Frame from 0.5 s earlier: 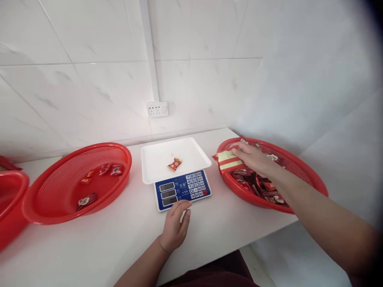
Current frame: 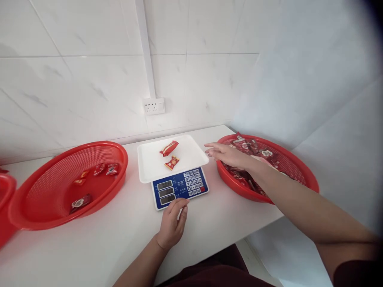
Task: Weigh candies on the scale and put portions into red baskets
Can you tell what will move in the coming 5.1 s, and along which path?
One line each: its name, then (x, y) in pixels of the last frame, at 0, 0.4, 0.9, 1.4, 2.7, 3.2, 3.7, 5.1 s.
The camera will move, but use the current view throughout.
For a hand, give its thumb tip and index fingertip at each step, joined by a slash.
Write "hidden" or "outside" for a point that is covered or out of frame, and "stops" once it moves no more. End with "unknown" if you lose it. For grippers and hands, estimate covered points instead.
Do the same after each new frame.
red candy packet with black and white logo: hidden hidden hidden (196, 152) (183, 157) stops
dark red candy packet with white label: hidden hidden (259, 143) (200, 138) (147, 166) (147, 166) (147, 166) (148, 161)
red candy packet with gold lettering: hidden hidden hidden hidden hidden hidden (183, 155) (159, 168)
left hand: (185, 209)/(190, 203) (186, 207)/(190, 202) (186, 207)/(190, 204) (188, 209)/(193, 204) (193, 214)/(198, 211) (192, 212)/(197, 209) (190, 211)/(195, 208) (152, 168)/(152, 163)
right hand: (210, 151)/(204, 144) (247, 170)/(236, 159) (253, 149)/(247, 146) (198, 145)/(193, 147) (232, 163)/(229, 152) unknown

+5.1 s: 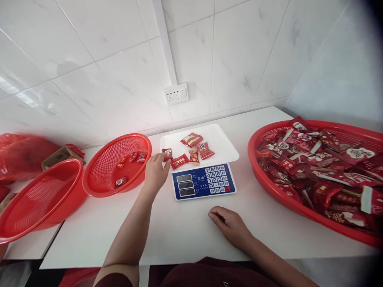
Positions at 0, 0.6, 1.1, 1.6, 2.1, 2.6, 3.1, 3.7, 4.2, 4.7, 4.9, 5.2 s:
red and cream striped candy packet: (192, 140) (192, 140) (192, 140) (192, 140) (192, 140) (192, 140) (192, 140) (192, 140) (192, 140) (192, 140) (194, 137) (183, 137)
red candy packet with black and white logo: (205, 150) (205, 150) (205, 150) (205, 150) (205, 150) (205, 150) (205, 150) (205, 150) (205, 150) (205, 150) (205, 150) (194, 146)
dark red candy packet with white label: (167, 154) (173, 150) (177, 148) (177, 148) (177, 148) (177, 148) (177, 148) (177, 148) (177, 147) (176, 152) (175, 153) hidden
red candy packet with gold lettering: (180, 161) (180, 161) (180, 161) (180, 161) (180, 161) (182, 153) (223, 225) (208, 220) (202, 225) stops
small orange-red candy: hidden hidden hidden (263, 136) (189, 152) (181, 154) (171, 156) stops
left hand: (170, 161)/(170, 156) (193, 151)/(194, 147) (275, 160)/(273, 155) (252, 138)/(247, 141) (185, 157)/(186, 151) (185, 158)/(186, 157) (212, 227)/(218, 224) (202, 216)/(202, 221) (184, 153)/(182, 145) (204, 159)/(200, 141) (212, 157)/(208, 144) (198, 150)/(193, 140)
right hand: (211, 213)/(211, 221) (211, 216)/(209, 222) (212, 221)/(208, 223) (215, 232)/(211, 236) (216, 236)/(212, 241) (216, 234)/(210, 234) (213, 230)/(207, 226) (197, 225)/(196, 229) (195, 228)/(198, 233) (195, 230)/(197, 234) stops

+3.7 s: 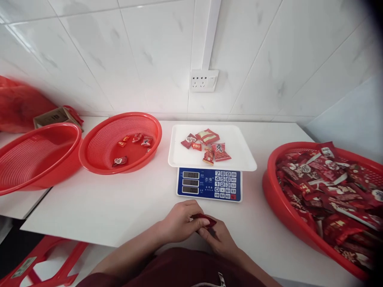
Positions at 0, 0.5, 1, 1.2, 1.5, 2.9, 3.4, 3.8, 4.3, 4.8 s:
red and cream striped candy packet: (208, 136) (208, 136) (208, 136) (210, 133) (198, 129) (194, 132) stops
red candy packet with black and white logo: (220, 151) (220, 151) (220, 151) (221, 151) (209, 143) stops
red candy packet with gold lettering: (205, 220) (196, 222) (196, 222) (196, 222) (196, 222) hidden hidden hidden hidden hidden
red plastic basket: (35, 158) (35, 158) (35, 158) (35, 158) (35, 158) (35, 158) (35, 158) (35, 158) (91, 137) (129, 138)
left hand: (208, 219)/(204, 223) (199, 147)/(198, 139) (221, 160)/(219, 140) (229, 161)/(226, 144) (214, 148)/(209, 136) (191, 202)/(195, 200) (173, 178)/(175, 179) (136, 156)/(125, 144) (126, 150)/(120, 141) (168, 153)/(169, 146)
right hand: (198, 226)/(194, 228) (195, 227)/(194, 232) (194, 230)/(193, 232) (194, 229)/(193, 231) (193, 231)/(193, 232) (303, 202)/(264, 185) (197, 222)/(196, 227) stops

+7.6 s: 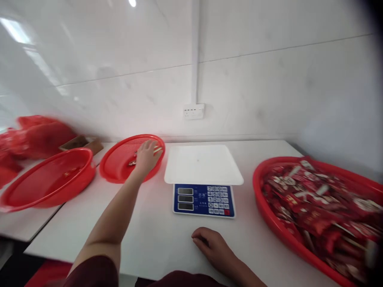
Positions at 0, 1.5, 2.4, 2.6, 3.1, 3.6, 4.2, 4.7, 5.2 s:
red and cream striped candy packet: (157, 149) hidden (151, 163) stops
bunch of dark red candy packets with white labels: hidden (291, 196) (197, 194) (192, 187) (170, 166) (174, 170) (187, 189) (185, 182) (182, 181)
small dark red candy packet: hidden hidden (187, 171) (182, 167) (198, 156) (192, 159) stops
red and white candy packet: hidden hidden hidden hidden hidden hidden hidden (295, 164) (213, 172)
left hand: (160, 151)/(160, 143) (157, 162)/(159, 159) (191, 181)/(189, 170) (186, 175)/(184, 167) (165, 159)/(164, 158) (169, 162)/(168, 160) (193, 180)/(198, 183) (184, 174)/(190, 172) (179, 171)/(185, 166)
right hand: (194, 237)/(191, 241) (287, 177)/(282, 167) (188, 170)/(186, 162) (184, 163)/(182, 156) (190, 156)/(195, 146) (198, 151)/(200, 145) (274, 171)/(268, 162) (294, 169)/(289, 164) (285, 161)/(290, 151)

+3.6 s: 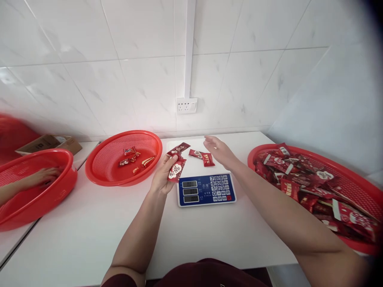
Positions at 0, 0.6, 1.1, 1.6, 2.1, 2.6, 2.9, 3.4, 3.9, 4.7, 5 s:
bunch of dark red candy packets with white labels: (177, 165) (191, 183) (188, 176) (186, 175) (185, 176) (188, 177) (186, 175) (185, 173) (164, 161) (155, 158) (159, 162)
red and white candy packet: hidden hidden (283, 148) (217, 163) (217, 163) (217, 163) (217, 163) (217, 163) (217, 163) (211, 163) (211, 164)
red candy packet with black and white logo: hidden hidden hidden hidden hidden hidden hidden (253, 140) (214, 150) (194, 167) (194, 167)
small orange candy: hidden hidden hidden hidden hidden hidden hidden (244, 151) (199, 146) stops
left hand: (178, 155)/(176, 154) (205, 171)/(210, 173) (194, 166)/(200, 164) (189, 164)/(194, 159) (188, 163)/(193, 157) (192, 165)/(196, 159) (189, 164)/(194, 158) (185, 161)/(190, 157) (160, 150)/(170, 148) (150, 147)/(163, 146) (159, 149)/(165, 144)
right hand: (203, 143)/(202, 137) (271, 155)/(263, 148) (281, 153)/(275, 150) (271, 147)/(274, 139) (300, 164)/(293, 163) (277, 161)/(265, 156) (284, 157)/(279, 155) (246, 147)/(244, 146) (217, 158)/(219, 161) (214, 164)/(209, 157) (222, 164)/(215, 157)

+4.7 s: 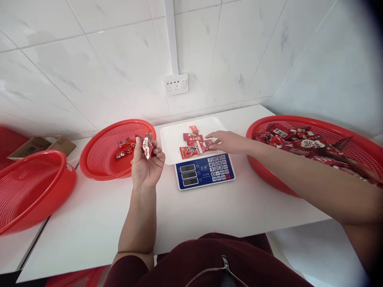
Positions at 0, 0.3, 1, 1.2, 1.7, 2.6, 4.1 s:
bunch of dark red candy packets with white labels: (147, 147) (152, 150) (236, 197) (223, 198) (218, 204) hidden hidden
left hand: (137, 137)/(150, 133) (146, 137)/(152, 131) (231, 195)/(230, 178) (221, 198)/(215, 180) (219, 203)/(215, 203) (217, 193)/(217, 194) (225, 210)/(225, 204)
right hand: (210, 145)/(205, 139) (217, 144)/(210, 138) (230, 203)/(230, 206) (220, 207)/(216, 198) (217, 210)/(213, 213) (304, 147)/(294, 147) (244, 193)/(230, 183)

